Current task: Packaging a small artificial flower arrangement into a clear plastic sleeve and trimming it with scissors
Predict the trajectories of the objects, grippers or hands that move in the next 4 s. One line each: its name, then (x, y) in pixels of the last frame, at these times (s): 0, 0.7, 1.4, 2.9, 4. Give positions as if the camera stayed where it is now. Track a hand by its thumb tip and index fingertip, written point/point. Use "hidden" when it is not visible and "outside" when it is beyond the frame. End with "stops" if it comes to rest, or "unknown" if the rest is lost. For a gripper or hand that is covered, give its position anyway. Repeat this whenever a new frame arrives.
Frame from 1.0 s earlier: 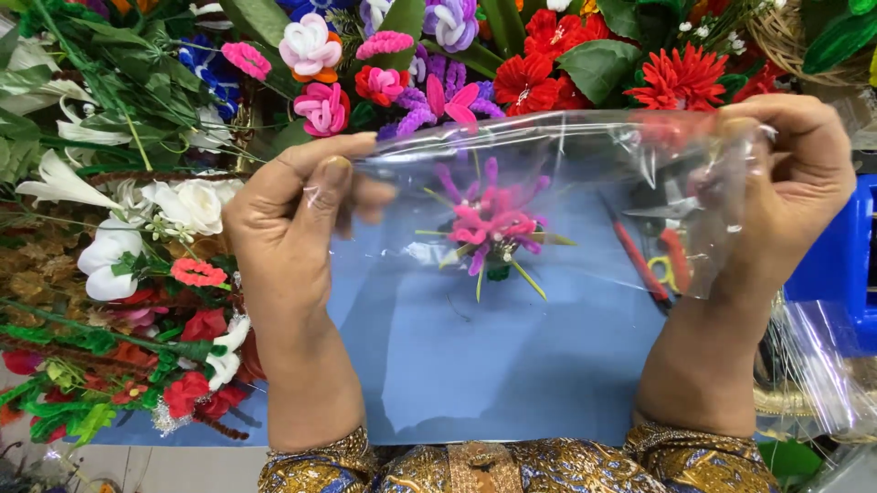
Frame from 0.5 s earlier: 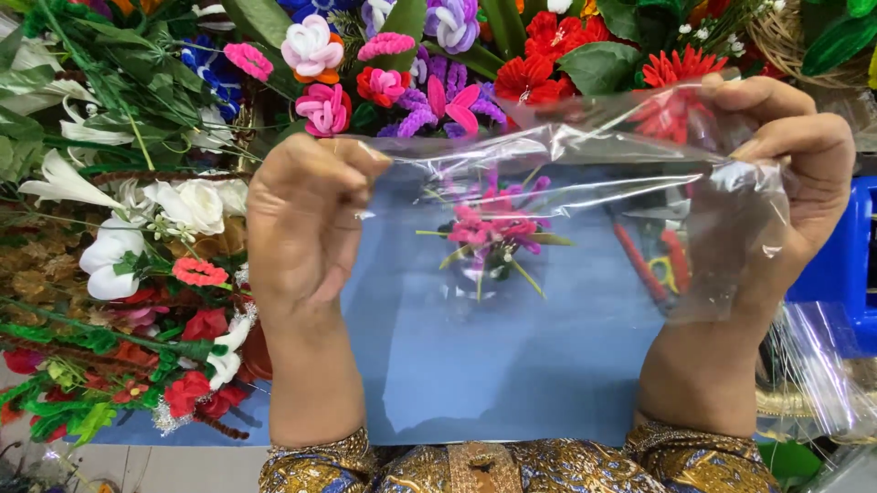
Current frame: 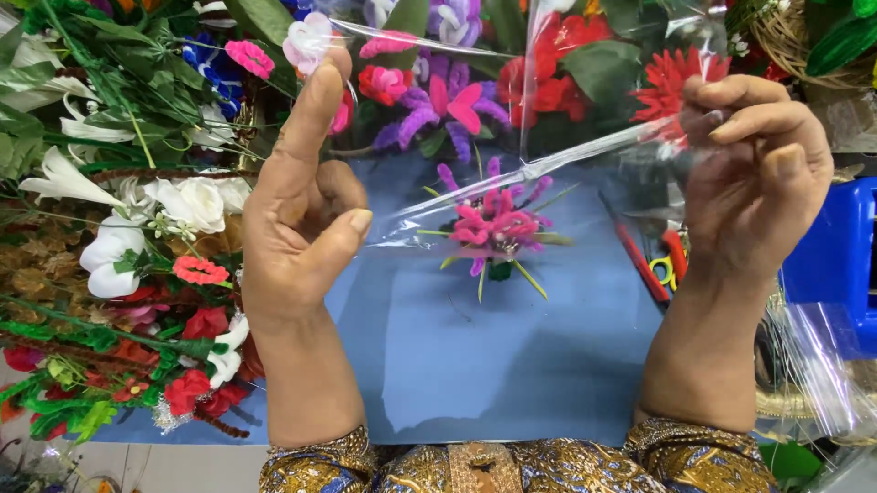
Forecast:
clear plastic sleeve: (528, 137) (494, 166) (487, 195) (495, 250) (489, 246)
left hand: (362, 210)/(324, 83) (382, 193)/(319, 85) (408, 239)/(370, 172) (386, 267)/(389, 237) (366, 238)/(369, 213)
right hand: (783, 150)/(724, 133) (684, 148)/(681, 122) (619, 182)/(619, 162) (494, 299)/(480, 244) (606, 178)/(560, 180)

